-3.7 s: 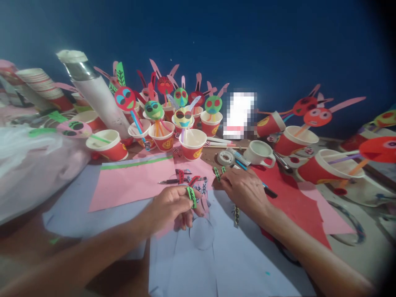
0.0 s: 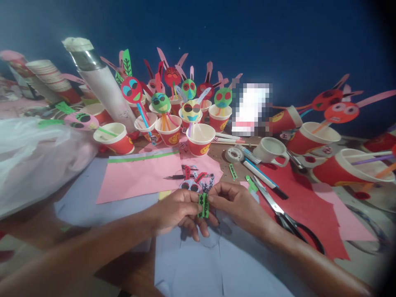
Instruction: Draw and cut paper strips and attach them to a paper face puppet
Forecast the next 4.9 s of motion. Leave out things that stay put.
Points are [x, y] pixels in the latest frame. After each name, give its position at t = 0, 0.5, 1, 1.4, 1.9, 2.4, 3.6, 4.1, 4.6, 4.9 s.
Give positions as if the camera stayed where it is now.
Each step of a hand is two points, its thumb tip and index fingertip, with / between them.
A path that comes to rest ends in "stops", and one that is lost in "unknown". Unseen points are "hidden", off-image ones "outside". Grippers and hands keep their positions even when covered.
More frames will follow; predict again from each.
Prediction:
green paper strips with black pattern: [204, 205] [204, 206] [204, 204] [203, 204] [203, 203] [201, 199] [195, 190] [194, 187] [198, 193] [199, 194]
green paper strip with black pattern: [233, 171] [233, 171] [233, 171] [233, 171] [233, 171] hidden [227, 171] [210, 188] [208, 194] [207, 196]
left hand: [209, 209]/[215, 216] [207, 210]/[216, 215] [210, 209]/[214, 213] [212, 210]/[213, 216] [210, 210]/[213, 214] [207, 204]/[210, 208] [203, 193]/[204, 201] [201, 188]/[199, 195] [201, 192]/[196, 198] [202, 193]/[196, 199]
right hand: [208, 196]/[213, 203] [208, 196]/[212, 203] [208, 196]/[213, 203] [207, 198]/[212, 205] [209, 197]/[212, 203] [233, 174]/[232, 177] [231, 174]/[235, 180] [208, 192]/[209, 194] [204, 196]/[210, 204] [204, 195]/[212, 206]

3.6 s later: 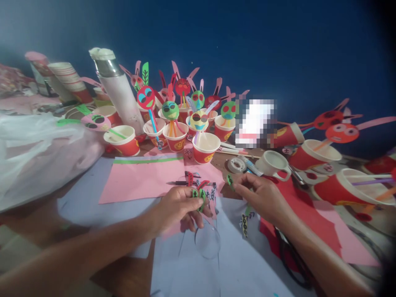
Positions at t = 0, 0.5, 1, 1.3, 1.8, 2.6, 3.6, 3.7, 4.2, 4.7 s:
green paper strips with black pattern: [199, 197] [197, 195] [201, 201] [202, 201] [203, 200] [202, 198] [205, 202] [205, 202] [200, 200] [202, 197]
green paper strip with black pattern: [230, 181] [213, 197] [211, 202] stops
left hand: [206, 201]/[206, 209] [205, 196]/[202, 203] [205, 200]/[199, 206] [205, 200]/[199, 206] [205, 199]/[197, 204] [205, 199]/[196, 204] [205, 195]/[199, 209] stops
right hand: [234, 184]/[237, 190] [212, 200]/[212, 203] [207, 204]/[212, 213] [207, 203]/[214, 215] [206, 204]/[212, 209] [204, 208]/[207, 221] [206, 210]/[215, 223] stops

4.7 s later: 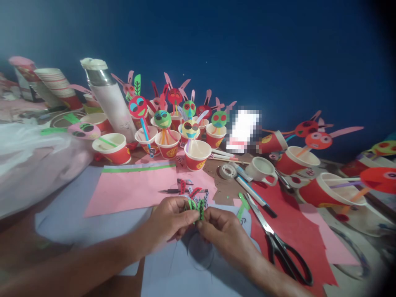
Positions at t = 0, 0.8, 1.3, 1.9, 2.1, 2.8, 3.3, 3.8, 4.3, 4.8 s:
green paper strips with black pattern: [194, 205] [193, 210] [194, 213] [195, 215] [194, 216] [191, 210] [192, 211] [191, 210] [194, 212] [194, 214]
right hand: [198, 222]/[208, 233] [198, 223]/[209, 234] [197, 226]/[208, 236] [197, 227]/[207, 239] [196, 226]/[208, 239] [197, 223]/[203, 238] [197, 225]/[202, 239] [199, 219]/[202, 238] [197, 223]/[204, 240] [197, 227]/[205, 242]

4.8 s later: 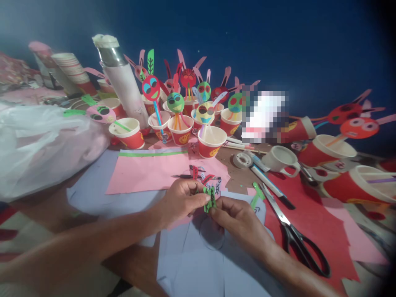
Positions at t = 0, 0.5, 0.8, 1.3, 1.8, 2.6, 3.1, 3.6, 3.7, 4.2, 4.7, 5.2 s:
left hand: [210, 196]/[204, 202] [210, 196]/[205, 201] [211, 195]/[206, 201] [211, 194]/[204, 200] [211, 195]/[205, 204] [213, 198]/[206, 203] [208, 194]/[204, 201] [209, 195]/[205, 202] [209, 195]/[204, 202] [208, 196]/[204, 201] [209, 191]/[203, 205] [206, 187]/[200, 202]
right hand: [210, 210]/[218, 224] [209, 207]/[217, 224] [208, 204]/[214, 223] [208, 205]/[214, 224] [211, 208]/[219, 225] [210, 208]/[217, 225] [214, 197]/[215, 221] [210, 206]/[214, 221] [210, 206]/[214, 221] [208, 207]/[215, 222] [210, 205]/[217, 220] [209, 201]/[216, 216]

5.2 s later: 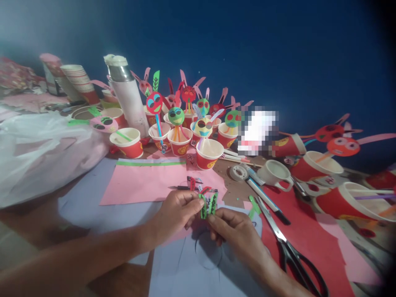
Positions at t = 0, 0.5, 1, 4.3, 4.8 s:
green paper strips with black pattern: [204, 207] [206, 206] [234, 187] [230, 190] [230, 190]
green paper strip with black pattern: [212, 205] [212, 205] [240, 184] [247, 185] [247, 185]
left hand: [204, 200]/[198, 216] [207, 200]/[200, 219] [204, 201]/[204, 211] [241, 287]/[237, 282] unknown
right hand: [207, 214]/[213, 231] [207, 216]/[214, 232] [244, 195]/[251, 208] [267, 203]/[264, 210] [266, 203]/[262, 208]

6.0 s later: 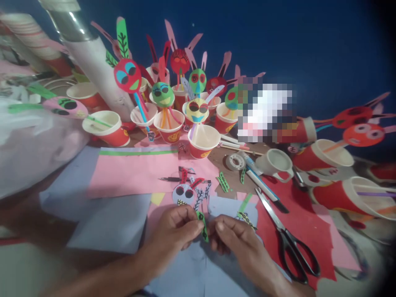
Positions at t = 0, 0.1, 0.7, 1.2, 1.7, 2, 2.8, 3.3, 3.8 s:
green paper strip with black loops: [202, 226] [203, 227] [204, 232] [200, 232] [201, 220] [198, 220] [196, 213] [197, 214] [201, 219]
yellow paper strip with black pattern: [247, 220] [247, 220] [247, 220] [247, 220] [247, 220] [247, 220] [247, 220] [260, 217] [224, 224]
left hand: [204, 221]/[193, 231] [204, 223]/[192, 232] [198, 217]/[196, 229] [199, 224]/[193, 230] [205, 231]/[195, 238] [202, 224]/[193, 232] [202, 221]/[193, 231] [201, 223]/[193, 231] [205, 229]/[197, 234]
right hand: [214, 222]/[210, 241] [209, 232]/[213, 246] [206, 239]/[216, 253] [209, 232]/[213, 255] [207, 237]/[214, 250] [204, 245]/[210, 256] [251, 211]/[243, 211] [252, 203]/[255, 211] [220, 213]/[219, 212]

